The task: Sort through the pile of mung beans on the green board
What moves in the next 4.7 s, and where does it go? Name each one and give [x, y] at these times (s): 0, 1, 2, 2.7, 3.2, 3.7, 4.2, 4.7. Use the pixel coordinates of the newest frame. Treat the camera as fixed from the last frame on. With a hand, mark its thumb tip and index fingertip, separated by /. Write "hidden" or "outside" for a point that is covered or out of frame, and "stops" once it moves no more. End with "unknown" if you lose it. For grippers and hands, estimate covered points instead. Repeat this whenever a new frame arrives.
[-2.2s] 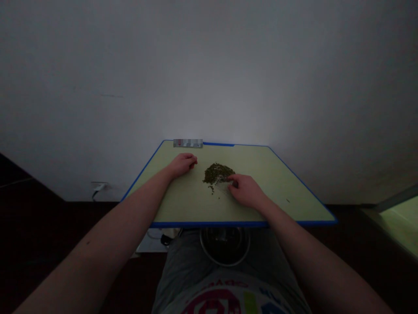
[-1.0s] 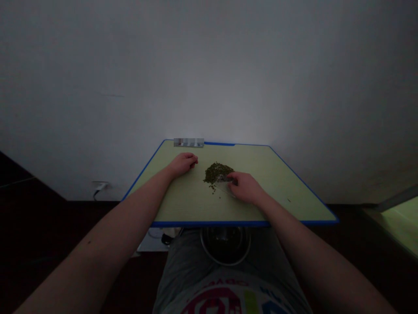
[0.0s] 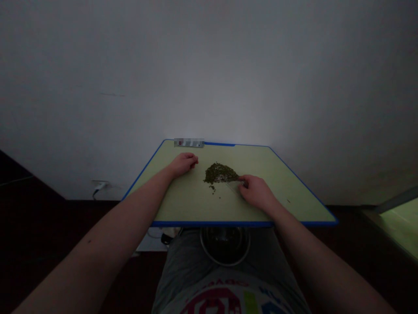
clear plastic protractor: [235, 184] [233, 185] [227, 185] [217, 182] [207, 185] [200, 198] [212, 199] [225, 199]
right hand: [241, 185]/[238, 179] [238, 187]/[236, 182] [233, 186]/[230, 180] [223, 181]/[218, 175] [213, 183]/[206, 178] [202, 192]/[192, 193] [214, 194]/[204, 194] [232, 194]/[223, 189]

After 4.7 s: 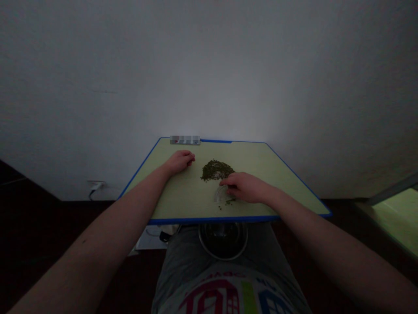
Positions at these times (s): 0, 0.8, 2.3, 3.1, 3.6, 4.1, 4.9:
clear plastic protractor: [222, 195] [248, 201] [243, 204] [246, 214] [238, 198] [236, 208] [238, 198]
right hand: [229, 191]/[220, 185] [254, 201]/[247, 194] [248, 204]/[240, 196] [250, 213]/[240, 203] [244, 198]/[238, 190] [243, 208]/[233, 201] [243, 197]/[236, 188]

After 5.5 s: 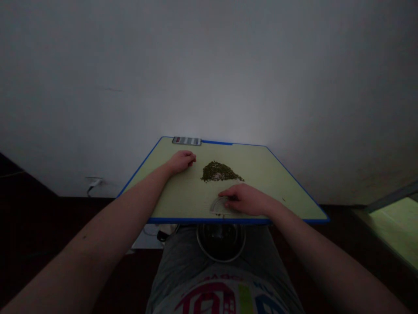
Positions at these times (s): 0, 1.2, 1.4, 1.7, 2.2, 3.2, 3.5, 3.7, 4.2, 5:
clear plastic protractor: [221, 204] [222, 209] [223, 209] [221, 210] [223, 210] [196, 208] [210, 215] [217, 214] [226, 206] [246, 194]
right hand: [228, 205]/[218, 196] [228, 209]/[218, 199] [230, 209]/[220, 199] [229, 210]/[217, 199] [231, 210]/[220, 201] [201, 207]/[189, 208] [214, 210]/[202, 208] [222, 210]/[211, 205] [233, 206]/[225, 198] [254, 197]/[249, 187]

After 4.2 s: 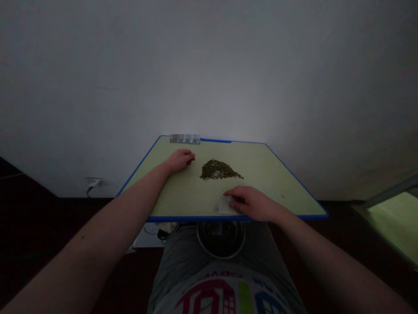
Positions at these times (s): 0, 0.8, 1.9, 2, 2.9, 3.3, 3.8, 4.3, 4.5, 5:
clear plastic protractor: [225, 204] [245, 192] [230, 181] [235, 182] [239, 182] [231, 181] [237, 181] [233, 180] stops
right hand: [233, 204]/[224, 196] [253, 195]/[248, 185] [233, 185]/[232, 175] [239, 186]/[237, 176] [242, 186]/[241, 177] [233, 184]/[233, 174] [242, 185]/[240, 175] [238, 183]/[235, 173] stops

